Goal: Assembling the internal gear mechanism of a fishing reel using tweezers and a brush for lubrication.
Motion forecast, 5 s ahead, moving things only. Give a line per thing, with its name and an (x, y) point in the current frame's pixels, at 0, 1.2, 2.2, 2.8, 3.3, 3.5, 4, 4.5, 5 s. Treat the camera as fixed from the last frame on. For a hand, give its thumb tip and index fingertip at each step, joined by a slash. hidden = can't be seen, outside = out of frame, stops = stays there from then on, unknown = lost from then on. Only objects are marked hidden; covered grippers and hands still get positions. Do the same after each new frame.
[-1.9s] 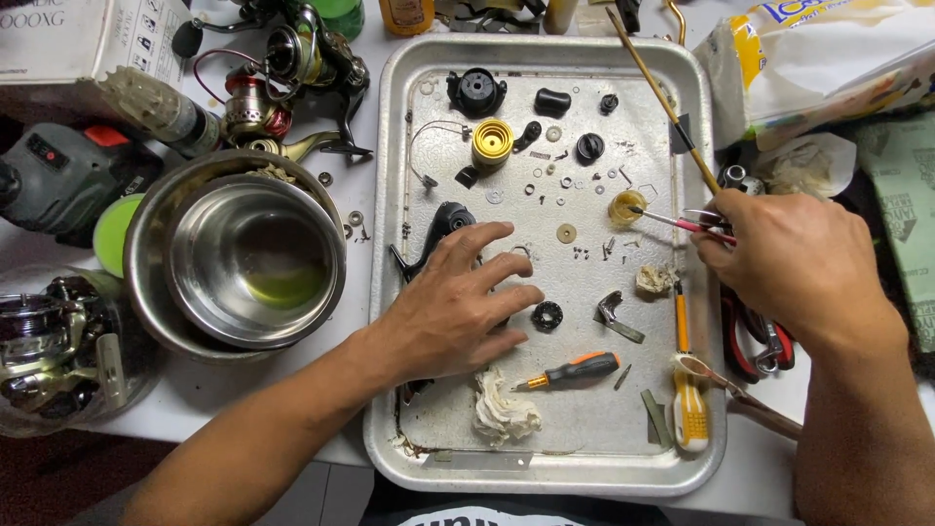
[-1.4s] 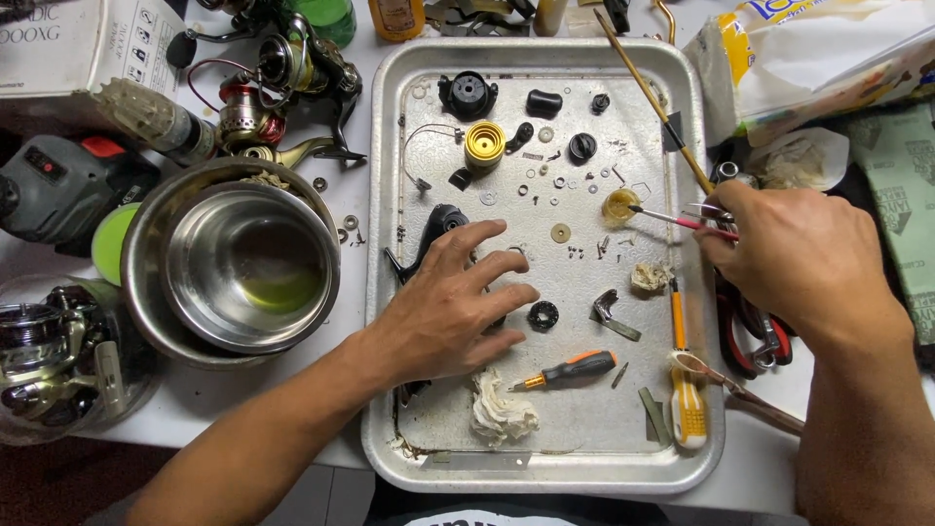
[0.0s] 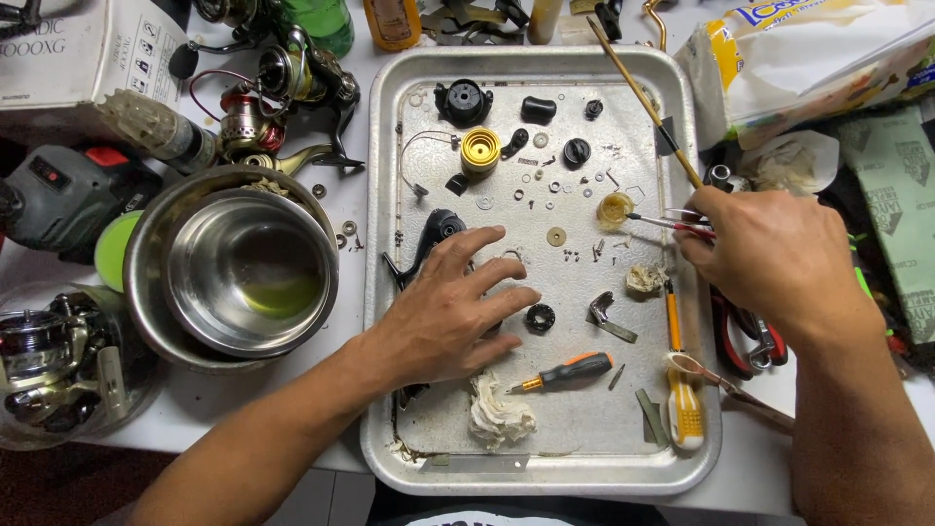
metal tweezers: (690, 221) (696, 210) (616, 240) (597, 254) (590, 254) (586, 256) (586, 256) (576, 278) (570, 285)
left hand: (517, 345)/(530, 298) (515, 347)/(531, 298) (542, 317)/(586, 262) (531, 308)/(577, 254) (526, 299)/(567, 248) (525, 299)/(568, 249) (526, 299)/(564, 252) (548, 295)/(542, 278) (551, 298)/(552, 291)
right hand: (685, 244)/(705, 223) (678, 237)/(714, 211) (616, 255)/(624, 234) (612, 263)/(603, 241) (610, 258)/(593, 239) (609, 269)/(590, 243) (614, 257)/(593, 241) (611, 279)/(581, 266) (605, 288)/(575, 270)

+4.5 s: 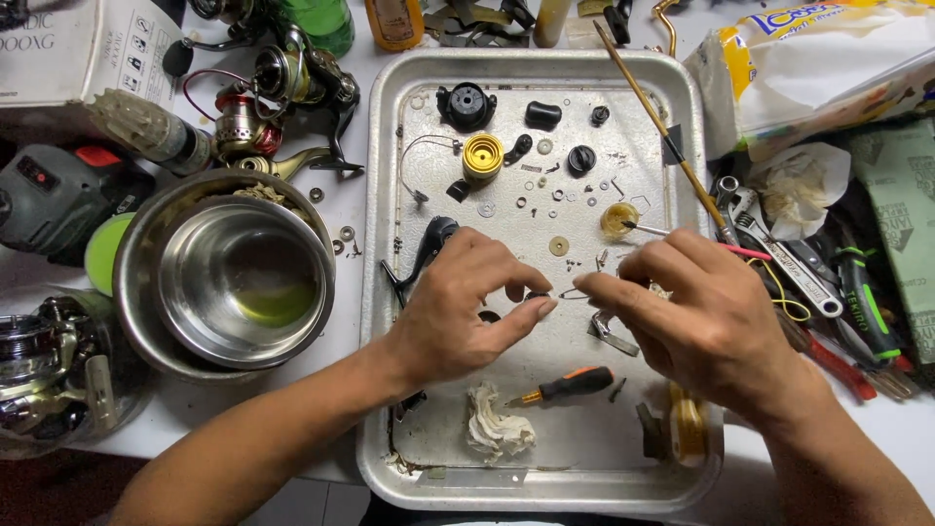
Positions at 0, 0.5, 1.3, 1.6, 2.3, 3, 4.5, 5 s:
metal tweezers: (579, 295) (573, 303) (572, 321) (570, 322) (570, 327) (572, 328) (578, 292) (551, 307)
tiny metal spring: (561, 297) (557, 303) (553, 322) (548, 323) (548, 330) (551, 328) (559, 292) hidden
left hand: (549, 310)/(544, 292) (552, 314)/(554, 305) (538, 322)/(549, 320) (536, 323)/(544, 321) (534, 330)/(543, 331) (537, 331)/(545, 322) (548, 338)/(551, 272) (539, 328)/(553, 269)
right hand: (614, 297)/(584, 282) (609, 307)/(578, 288) (594, 321)/(572, 299) (590, 324)/(570, 299) (595, 330)/(571, 305) (592, 332)/(573, 303) (588, 297)/(583, 280) (557, 313)/(552, 296)

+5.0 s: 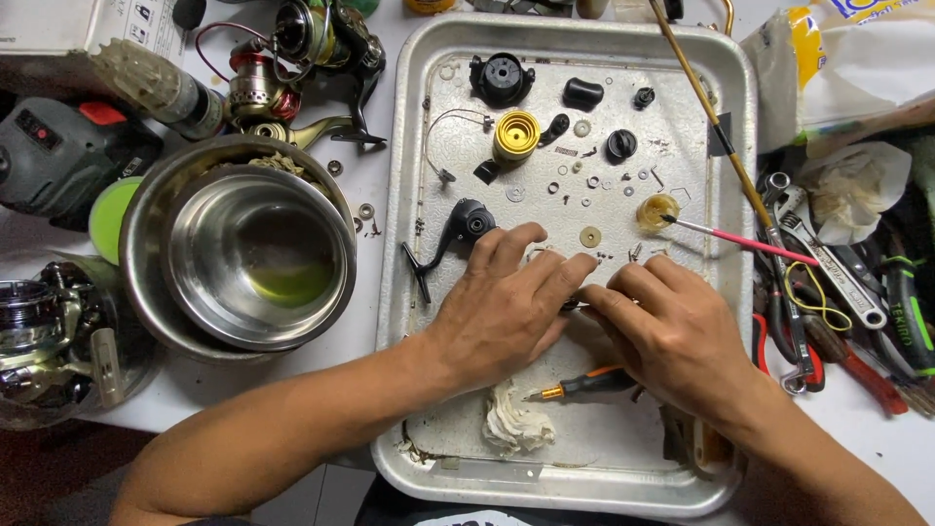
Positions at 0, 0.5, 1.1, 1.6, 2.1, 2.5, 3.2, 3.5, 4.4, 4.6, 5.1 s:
metal tweezers: (583, 302) (588, 303) (591, 307) (588, 308) (588, 308) (589, 308) (589, 307) (588, 307) (654, 253) (654, 256) (632, 258)
left hand: (565, 322)/(589, 263) (556, 306)/(592, 265) (561, 295)/(603, 268) (569, 298)/(601, 266) (569, 299)/(599, 267) (573, 300)/(599, 267) (571, 298)/(601, 269) stops
right hand: (589, 309)/(585, 292) (593, 311)/(590, 285) (598, 306)/(596, 295) (602, 308)/(598, 300) (599, 308)/(594, 296) (600, 307)/(595, 300) (601, 307)/(595, 298) (602, 309)/(595, 299) (662, 259)/(663, 236) (660, 267)/(660, 240) (634, 267)/(645, 249)

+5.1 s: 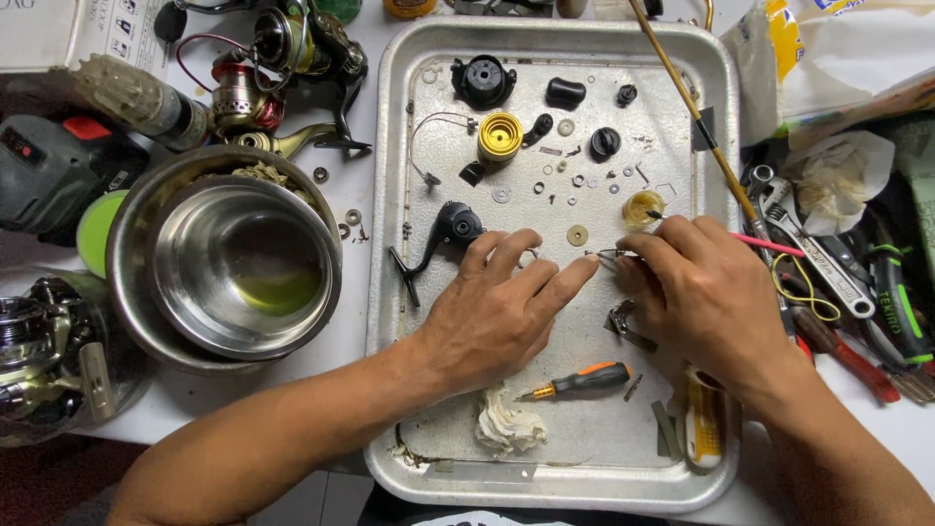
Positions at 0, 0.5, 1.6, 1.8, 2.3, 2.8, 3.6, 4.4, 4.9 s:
metal tweezers: (618, 254) (624, 254) (572, 271) (570, 271) (587, 275) (604, 306) stops
tiny metal spring: (598, 254) (606, 253) (557, 273) (556, 273) (564, 273) (586, 302) (578, 310) stops
left hand: (551, 299)/(591, 261) (571, 318)/(583, 265) (521, 295)/(553, 261) (521, 298)/(552, 258) (545, 293)/(551, 270) (575, 306)/(578, 300) (562, 304)/(577, 306) (567, 308)/(576, 303) (564, 301)/(575, 299)
right hand: (620, 264)/(630, 245) (634, 262)/(633, 237) (563, 276)/(574, 262) (561, 275)/(574, 264) (584, 285)/(597, 271) (614, 322)/(616, 300) stops

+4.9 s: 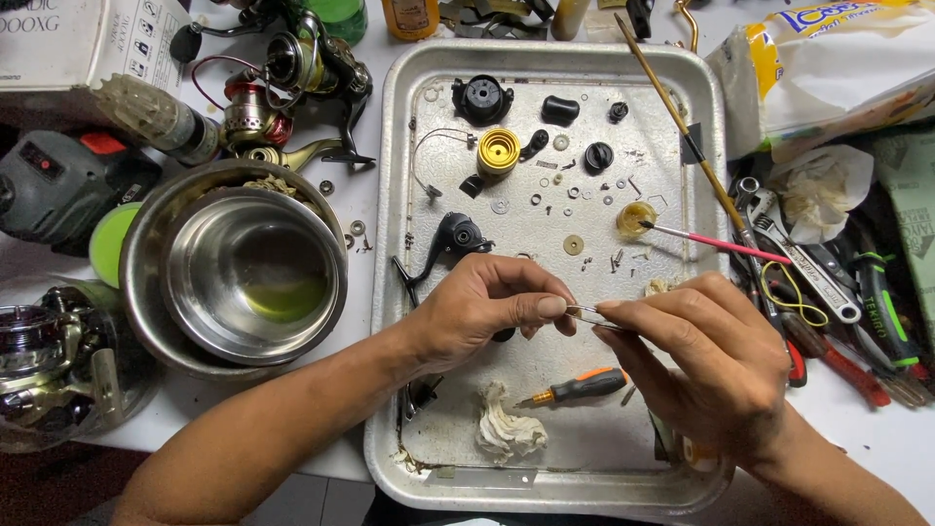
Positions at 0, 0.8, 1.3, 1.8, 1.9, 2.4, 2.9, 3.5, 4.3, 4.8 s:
metal tweezers: (595, 317) (597, 318) (596, 312) (580, 306) (580, 305) (586, 306) (585, 306) stops
left hand: (560, 307)/(571, 306) (560, 307)/(574, 309) (548, 310)/(567, 282) (548, 338)/(569, 241) (550, 336)/(572, 243) (538, 318)/(581, 251) (537, 320)/(581, 254) (540, 321)/(585, 254) stops
right hand: (604, 323)/(610, 310) (604, 323)/(612, 310) (596, 322)/(605, 304) (581, 315)/(583, 297) (581, 313)/(585, 295) (589, 310)/(591, 292) (590, 311)/(588, 296) (590, 311)/(587, 296) (587, 311)/(584, 298) (580, 316)/(581, 301)

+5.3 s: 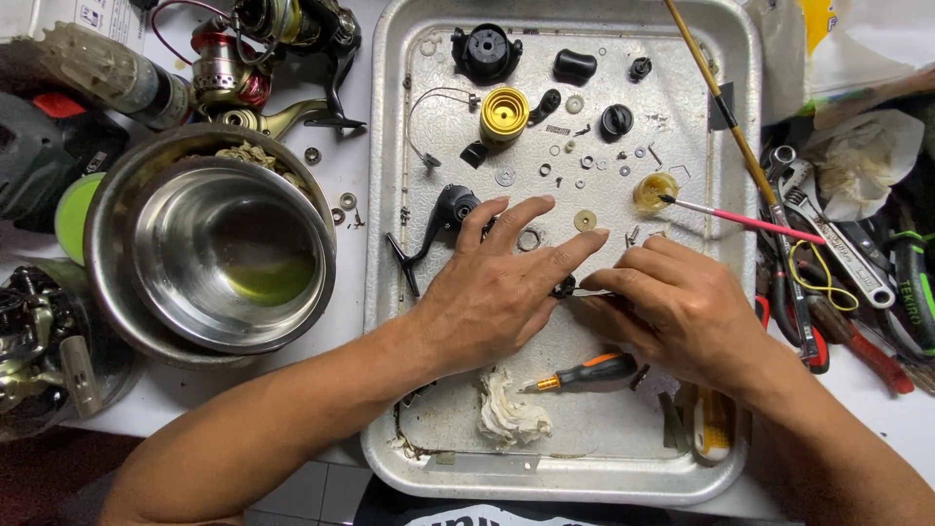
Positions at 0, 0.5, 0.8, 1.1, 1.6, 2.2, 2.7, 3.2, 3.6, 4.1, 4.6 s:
metal tweezers: (590, 292) (594, 290) (591, 290) (591, 289) (591, 290) (590, 289) (591, 289) (593, 289) (604, 279) (626, 261) (640, 251)
left hand: (549, 302)/(599, 234) (549, 301)/(599, 234) (550, 299)/(599, 234) (546, 296)/(599, 234) (547, 295)/(598, 232) (546, 297)/(600, 233) (545, 296)/(598, 234) (545, 300)/(600, 233) (546, 294)/(601, 235) (545, 308)/(603, 238) (568, 309)/(604, 230)
right hand: (586, 303)/(590, 284) (603, 293)/(597, 278) (593, 295)/(591, 281) (596, 293)/(591, 281) (597, 293)/(591, 281) (592, 297)/(592, 280) (593, 294)/(593, 277) (599, 293)/(594, 276) (605, 288)/(608, 265) (627, 269)/(630, 248) (637, 260)/(643, 236)

